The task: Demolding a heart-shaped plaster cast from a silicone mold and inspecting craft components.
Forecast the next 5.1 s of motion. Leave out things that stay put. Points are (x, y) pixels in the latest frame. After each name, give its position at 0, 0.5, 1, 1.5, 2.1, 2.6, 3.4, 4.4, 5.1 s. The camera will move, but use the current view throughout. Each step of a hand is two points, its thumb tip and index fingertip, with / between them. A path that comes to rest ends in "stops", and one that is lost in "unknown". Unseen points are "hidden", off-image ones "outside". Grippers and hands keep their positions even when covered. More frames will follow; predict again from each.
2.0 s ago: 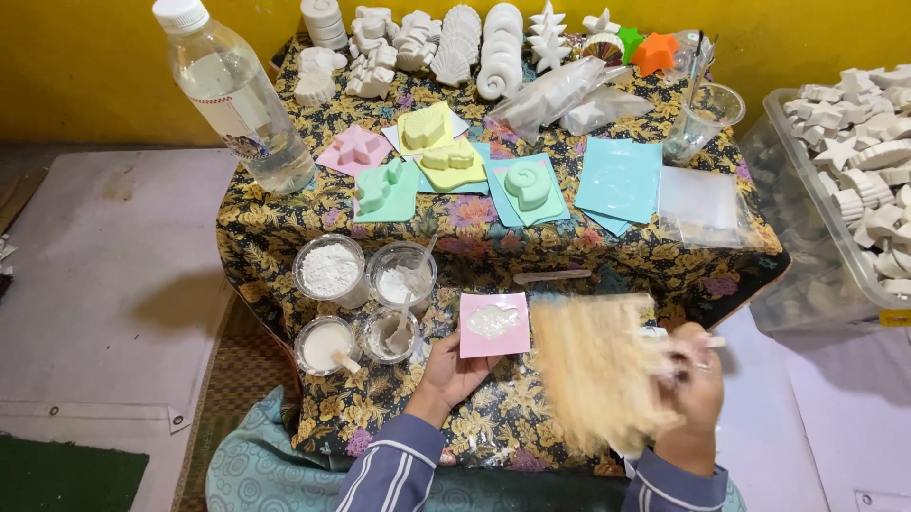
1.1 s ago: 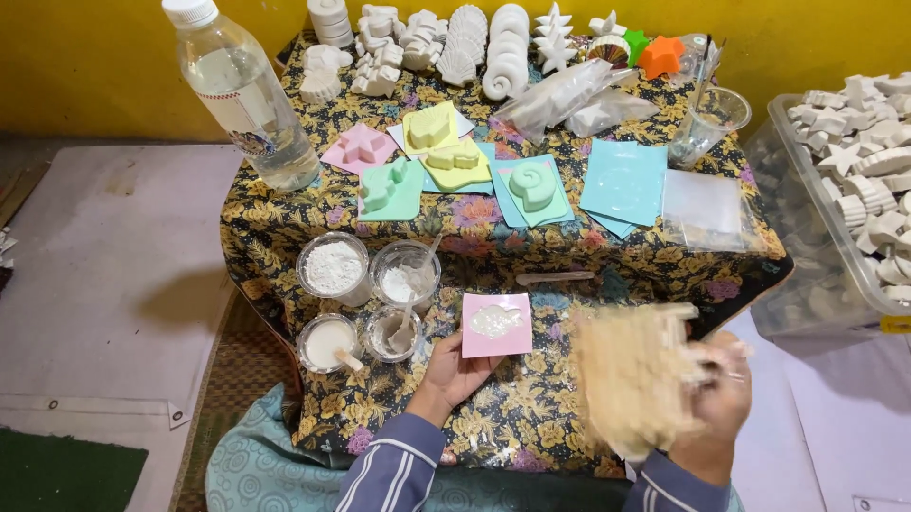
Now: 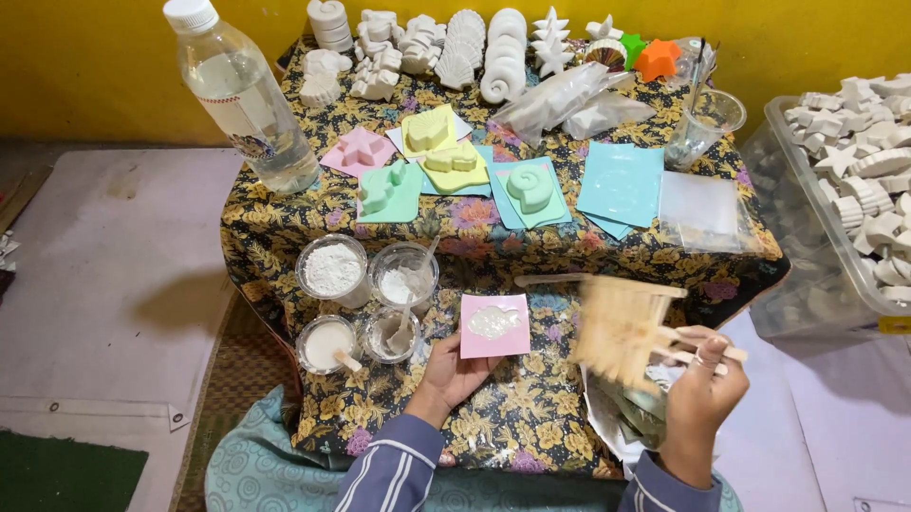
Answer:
wooden popsicle-stick hand fan: (625, 333) (604, 358) (652, 419) (646, 427) (698, 418) (687, 424) (625, 419) (585, 353) (598, 376)
right hand: (720, 336)/(682, 337) (712, 334)/(687, 341) (697, 355)/(686, 329) (704, 356)/(695, 381) (747, 356)/(724, 375) (729, 361)/(715, 383) (722, 357)/(698, 379) (696, 347)/(667, 352) (711, 346)/(695, 365)

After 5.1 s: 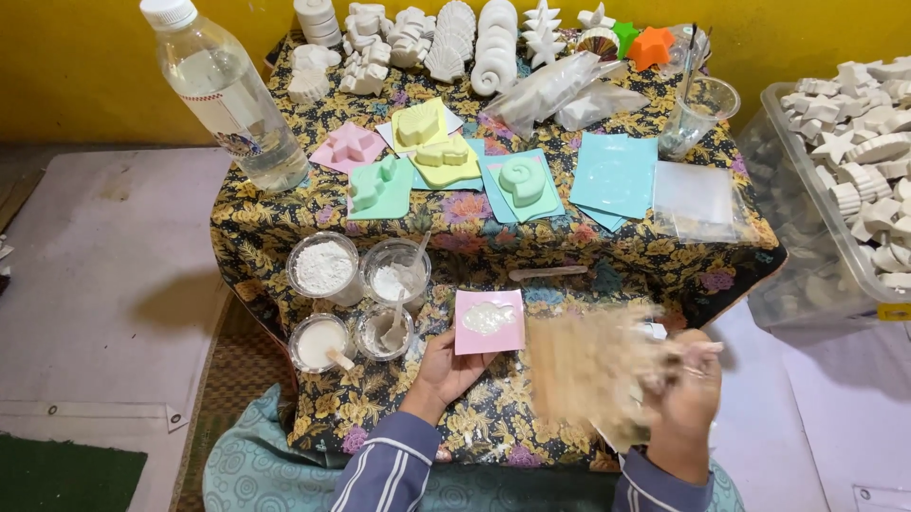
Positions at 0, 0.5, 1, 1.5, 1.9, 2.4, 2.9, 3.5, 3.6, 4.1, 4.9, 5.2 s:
wooden popsicle-stick hand fan: (595, 370) (638, 407) (680, 425) (592, 368) (599, 362) (668, 417) (681, 413) (616, 399) (597, 327) (585, 324) (598, 324) (575, 345)
right hand: (708, 338)/(692, 357) (720, 349)/(673, 329) (736, 358)/(707, 369) (721, 353)/(678, 358) (719, 335)/(680, 343) (706, 350)/(698, 331) (719, 346)/(708, 365) (705, 356)/(688, 361) (670, 344)/(663, 341) (662, 346)/(638, 341) (661, 347)/(644, 340) (699, 352)/(666, 355)

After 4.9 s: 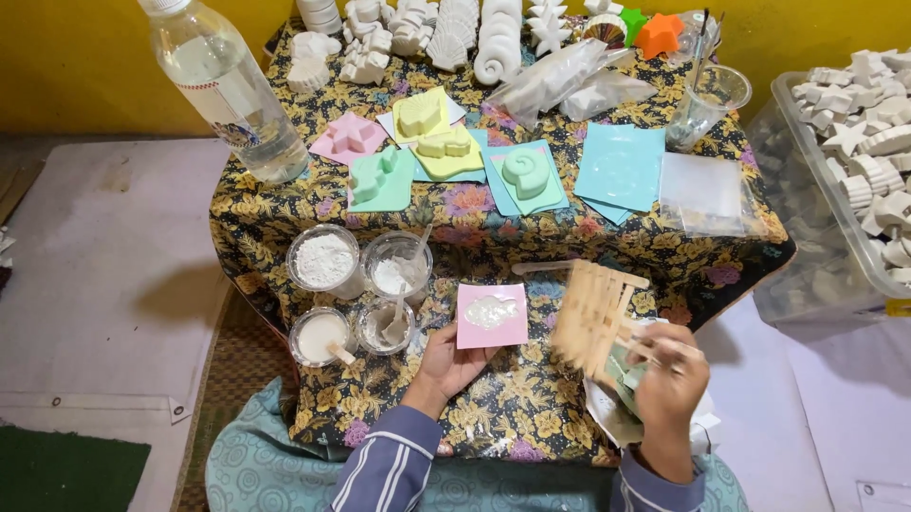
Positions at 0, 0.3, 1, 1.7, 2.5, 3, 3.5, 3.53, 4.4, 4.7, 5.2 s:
wooden popsicle-stick hand fan: (599, 319) (575, 340) (574, 334) (622, 419) (633, 422) (628, 418) (621, 415) (641, 420) (565, 355) (588, 325) (563, 359)
right hand: (663, 342)/(645, 335) (702, 347)/(668, 350) (668, 340)/(651, 344) (712, 352)/(681, 376) (728, 357)/(690, 374) (722, 357)/(699, 375) (693, 356)/(668, 351) (694, 353)/(666, 351) (654, 355)/(648, 355) (682, 339)/(656, 339) (677, 349)/(651, 354)

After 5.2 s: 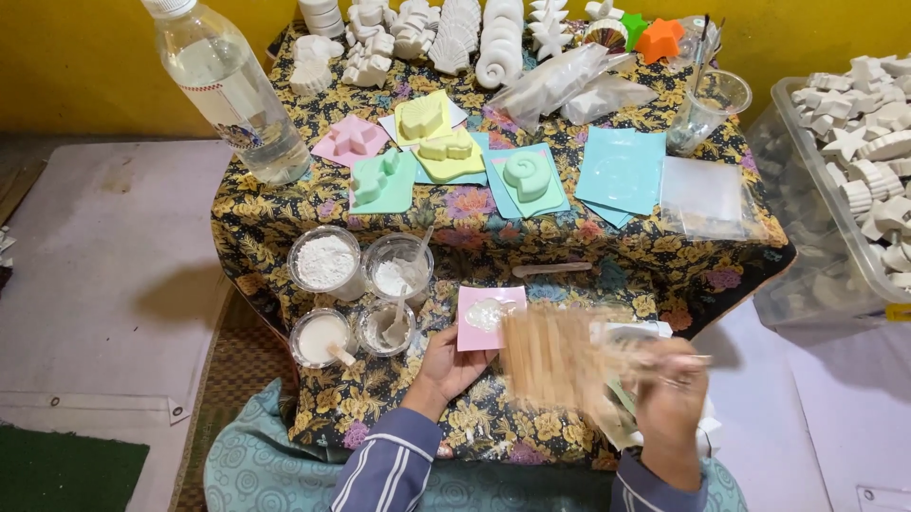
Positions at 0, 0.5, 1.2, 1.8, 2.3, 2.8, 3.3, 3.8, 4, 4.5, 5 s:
wooden popsicle-stick hand fan: (565, 360) (623, 412) (576, 363) (669, 431) (610, 411) (580, 338) (594, 324) (576, 335) (636, 436) (648, 437) (573, 357)
right hand: (678, 351)/(653, 355) (741, 357)/(675, 366) (718, 354)/(665, 362) (737, 358)/(711, 388) (658, 395)/(717, 347) (666, 351)/(657, 346) (656, 343)/(639, 347) (660, 344)/(647, 350) (718, 363)/(696, 393) (722, 363)/(705, 392) (704, 350)/(661, 365)

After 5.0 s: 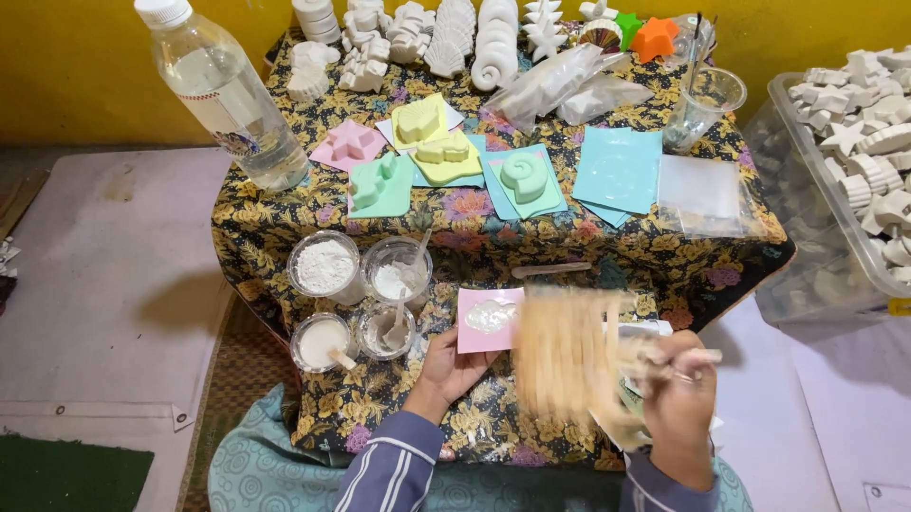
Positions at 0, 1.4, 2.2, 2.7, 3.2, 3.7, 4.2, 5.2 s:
wooden popsicle-stick hand fan: (574, 356) (567, 386) (562, 353) (567, 344) (602, 322) (569, 334) (567, 388) (581, 421)
right hand: (705, 346)/(662, 362) (705, 371)/(675, 379) (642, 370)/(658, 386) (663, 357)/(653, 366) (662, 353)/(639, 355) (658, 361)/(659, 369) (697, 359)/(669, 367) (654, 381)/(674, 375)

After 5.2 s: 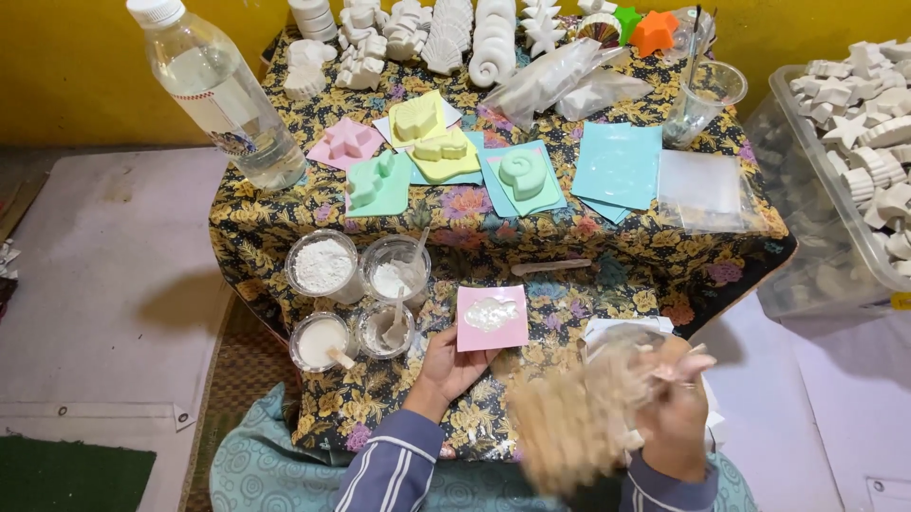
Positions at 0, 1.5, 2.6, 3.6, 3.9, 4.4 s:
wooden popsicle-stick hand fan: (581, 420) (583, 324) (566, 418) (609, 328) (609, 321) (594, 325)
right hand: (653, 378)/(674, 372) (661, 352)/(629, 353) (670, 357)/(644, 373) (717, 351)/(673, 354) (680, 351)/(658, 352) (686, 345)/(655, 345)

